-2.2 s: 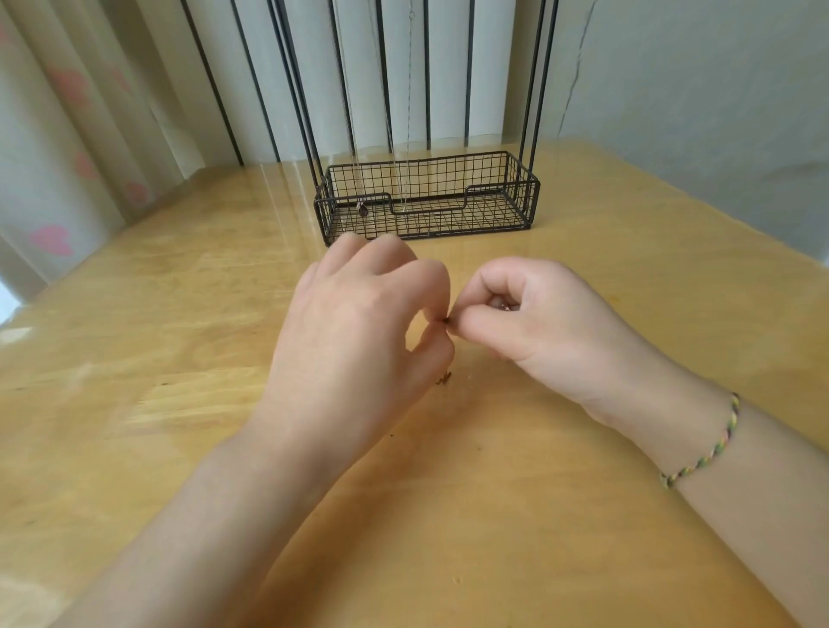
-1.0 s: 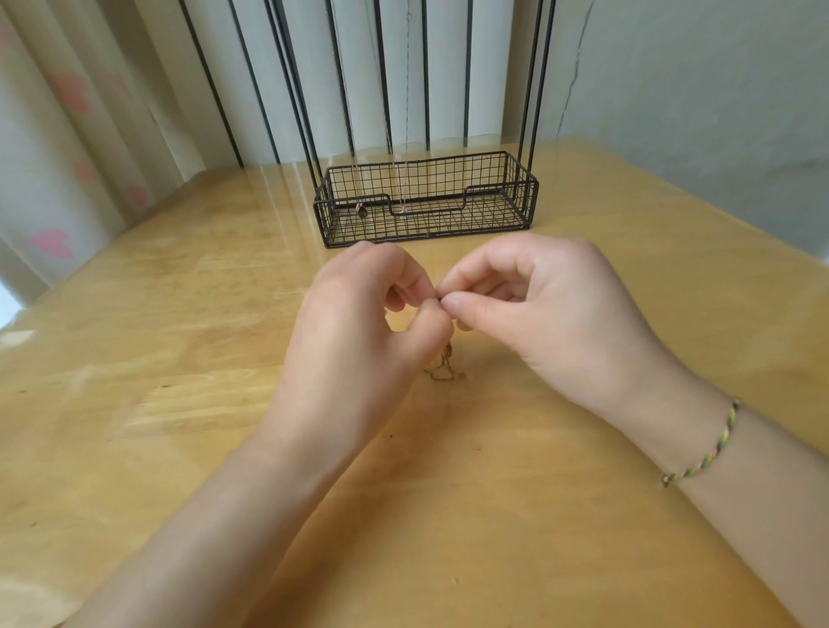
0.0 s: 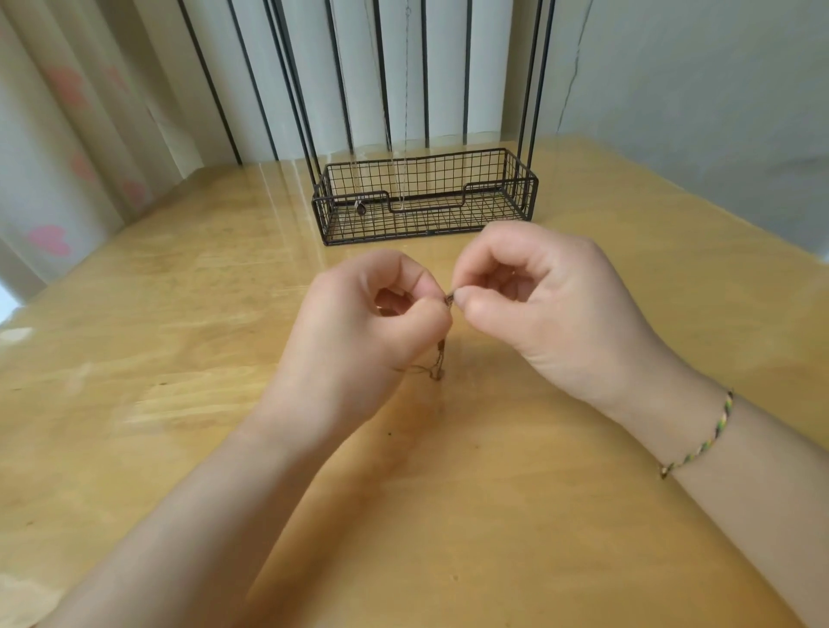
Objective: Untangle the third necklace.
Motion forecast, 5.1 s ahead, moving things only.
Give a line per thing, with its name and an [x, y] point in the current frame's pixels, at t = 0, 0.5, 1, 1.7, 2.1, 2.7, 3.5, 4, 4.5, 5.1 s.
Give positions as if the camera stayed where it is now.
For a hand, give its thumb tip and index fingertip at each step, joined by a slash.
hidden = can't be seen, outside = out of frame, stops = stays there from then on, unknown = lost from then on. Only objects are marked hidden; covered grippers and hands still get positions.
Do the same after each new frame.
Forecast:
thin gold chain necklace with charms: [440, 347] [443, 336] [445, 331] [439, 345] [438, 348] [454, 340] [451, 355] [437, 378] [457, 336] [437, 337]
left hand: [442, 305]/[441, 313] [461, 285]/[457, 288] [463, 290]/[451, 302] [441, 308]/[425, 310] [443, 312]/[430, 310] [483, 305]/[468, 303] [480, 293]/[471, 294] [456, 305]/[437, 308] [456, 303]/[456, 311] [436, 293]/[434, 319]
right hand: [456, 300]/[455, 304] [458, 289]/[457, 296] [456, 287]/[456, 289] [452, 295]/[448, 300] [456, 296]/[452, 303] [471, 288]/[470, 292] [478, 295]/[487, 296] [462, 310]/[466, 316] [468, 297]/[468, 306] [449, 288]/[442, 289]

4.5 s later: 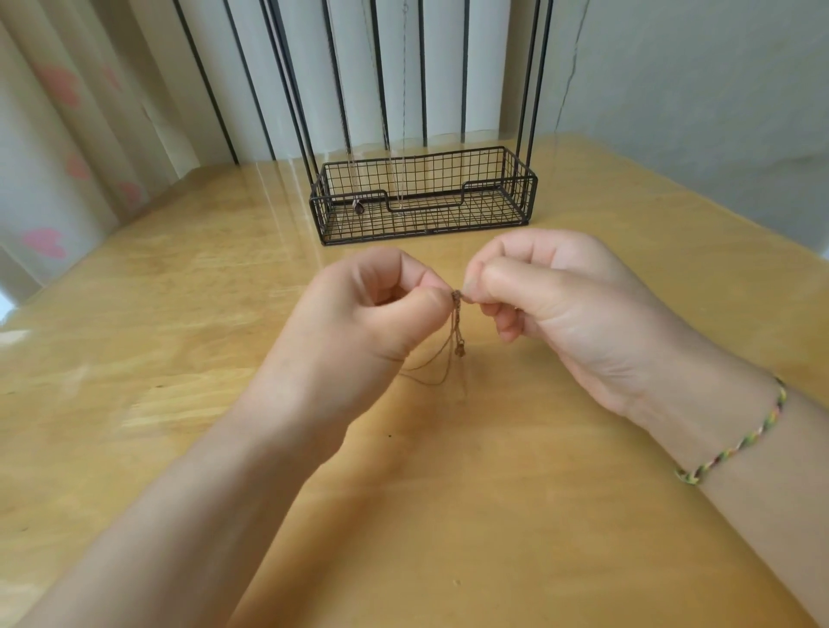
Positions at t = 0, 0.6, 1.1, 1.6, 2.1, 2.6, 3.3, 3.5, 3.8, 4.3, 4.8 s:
thin gold chain necklace with charms: [457, 337] [437, 338] [443, 335] [441, 333] [435, 346] [432, 335] [426, 331] [426, 331] [429, 328] [422, 329] [429, 336]
left hand: [456, 303]/[456, 312] [436, 293]/[434, 319] [436, 288]/[443, 303] [442, 282]/[443, 303] [437, 310]/[427, 311] [421, 302]/[410, 299] [418, 301]/[412, 297] [418, 302]/[410, 294] [430, 308]/[412, 304] [420, 305]/[410, 305] [420, 297]/[416, 300]
right hand: [468, 297]/[468, 306] [448, 288]/[441, 289] [458, 280]/[447, 290] [451, 276]/[447, 285] [445, 290]/[437, 298] [440, 286]/[432, 292] [440, 293]/[428, 299] [429, 291]/[413, 281] [425, 293]/[426, 298] [433, 272]/[434, 281] [435, 301]/[423, 285]

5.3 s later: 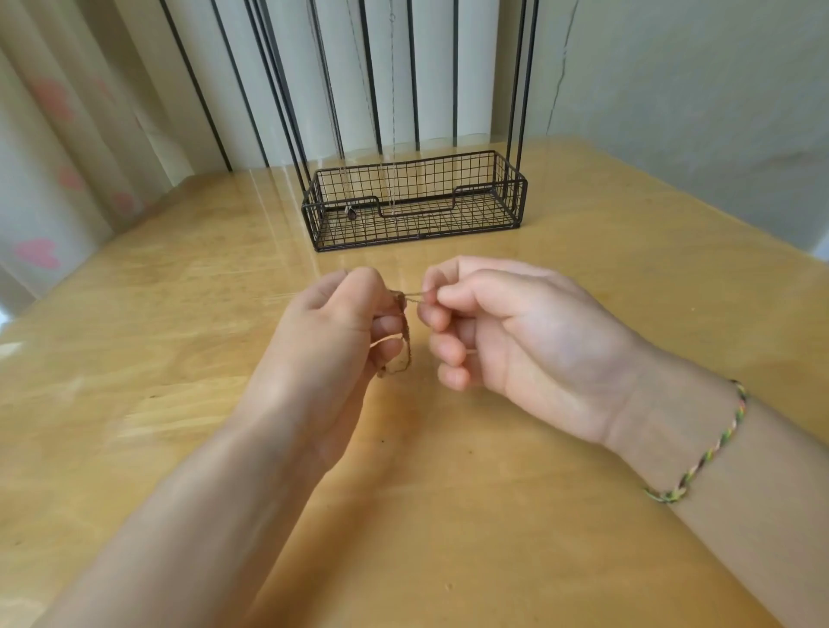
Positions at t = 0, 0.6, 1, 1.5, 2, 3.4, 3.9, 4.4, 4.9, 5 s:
thin gold chain necklace with charms: [405, 331] [424, 346] [394, 343] [397, 350] [404, 329] [423, 316] [427, 329] [400, 311] [415, 312] [418, 319]
left hand: [388, 297]/[393, 302] [419, 313]/[408, 282] [367, 307]/[389, 275] [366, 291]/[391, 270] [370, 319]/[397, 291] [403, 340]/[394, 333] [389, 342]/[393, 344] [376, 315]/[367, 307] [397, 324]/[401, 323] [393, 310]/[403, 303]
right hand: [431, 307]/[424, 307] [422, 324]/[460, 308] [429, 292]/[466, 288] [403, 346]/[400, 326] [447, 277]/[439, 283] [460, 240]/[446, 298] [501, 231]/[472, 237] [433, 283]/[430, 293] [456, 259]/[449, 276] [451, 293]/[444, 305]

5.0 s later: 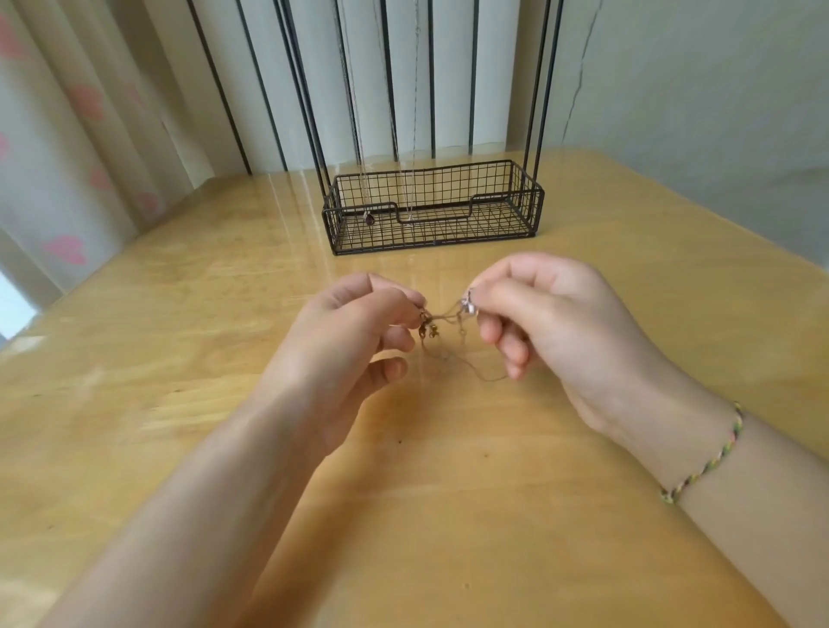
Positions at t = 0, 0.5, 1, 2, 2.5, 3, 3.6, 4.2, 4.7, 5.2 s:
thin gold chain necklace with charms: [438, 324] [415, 320] [432, 313] [436, 323] [443, 316] [434, 283] [439, 293] [451, 277] [460, 290] [460, 295]
left hand: [413, 315]/[424, 308] [375, 286]/[400, 258] [385, 301]/[416, 282] [416, 294]/[423, 297] [404, 295]/[416, 295] [407, 284]/[418, 279] [425, 273]/[434, 268] [438, 281]/[448, 279] [445, 283]/[452, 284] [444, 289]/[436, 303]
right hand: [471, 300]/[464, 311] [431, 345]/[456, 319] [493, 247]/[469, 274] [453, 291]/[455, 299] [492, 257]/[493, 262] [501, 260]/[509, 272] [467, 274]/[461, 278] [470, 278]/[442, 292] [462, 278]/[448, 293] [470, 281]/[466, 297]

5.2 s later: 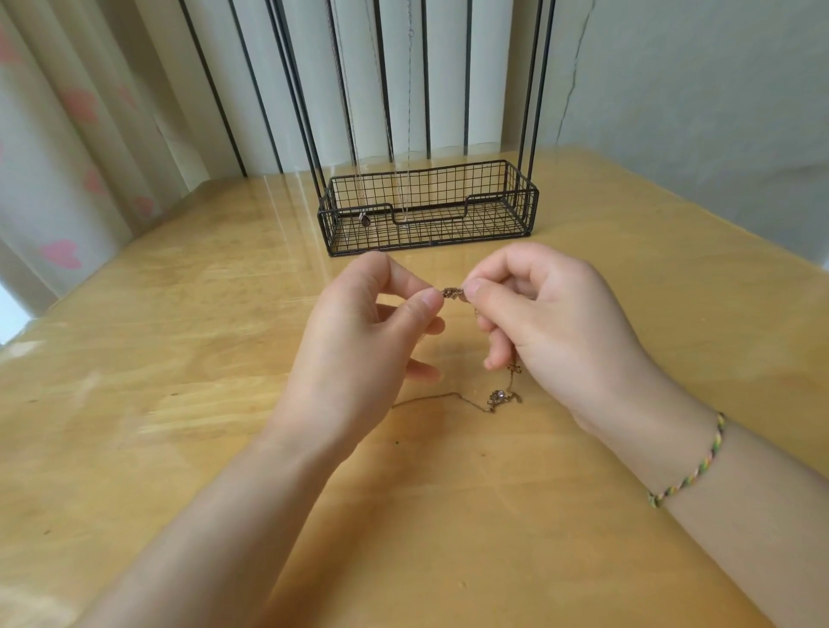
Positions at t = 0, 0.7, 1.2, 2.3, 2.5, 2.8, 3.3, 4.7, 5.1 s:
thin gold chain necklace with charms: [455, 295] [446, 307] [437, 324] [463, 315] [454, 310] [453, 319] [453, 325] [457, 335] [459, 318]
left hand: [439, 289]/[431, 303] [420, 279]/[424, 289] [439, 280]/[435, 290] [450, 299]/[452, 311] [437, 290]/[439, 307] [443, 294]/[441, 315] [436, 284]/[438, 304] [448, 302]/[453, 323] [438, 291]/[443, 307]
right hand: [465, 281]/[461, 296] [464, 272]/[444, 290] [428, 296]/[424, 295] [462, 261]/[465, 279] [464, 260]/[473, 286] [468, 259]/[473, 286] [443, 314]/[442, 315] [461, 312]/[457, 322] [465, 312]/[465, 315]

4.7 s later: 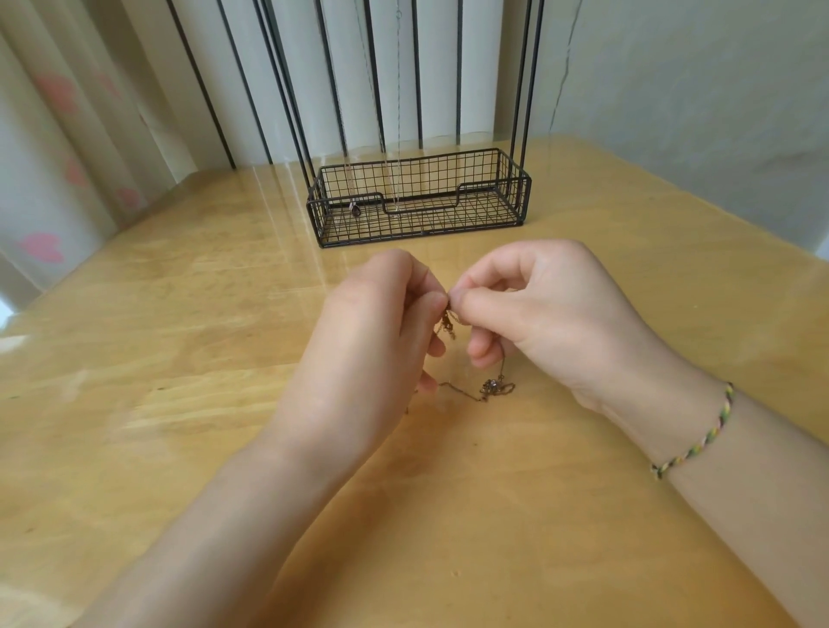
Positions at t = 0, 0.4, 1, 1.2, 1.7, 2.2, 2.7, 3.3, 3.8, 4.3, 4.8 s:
thin gold chain necklace with charms: [448, 324] [450, 306] [454, 305] [463, 302] [466, 310] [447, 305] [440, 306] [455, 325] [455, 312] [441, 317] [438, 303]
left hand: [439, 290]/[444, 311] [429, 278]/[434, 295] [436, 278]/[438, 295] [442, 290]/[447, 305] [469, 294]/[465, 301] [438, 287]/[439, 280] [433, 285]/[430, 281] [444, 302]/[437, 311] [443, 298]/[449, 304] [422, 280]/[427, 288] [422, 285]/[424, 290]
right hand: [452, 301]/[448, 310] [457, 300]/[456, 303] [457, 298]/[463, 304] [471, 291]/[479, 294] [471, 290]/[479, 293] [458, 300]/[465, 294] [440, 286]/[443, 292] [450, 294]/[450, 300] [451, 286]/[450, 297] [440, 304]/[445, 316] [462, 295]/[469, 277]

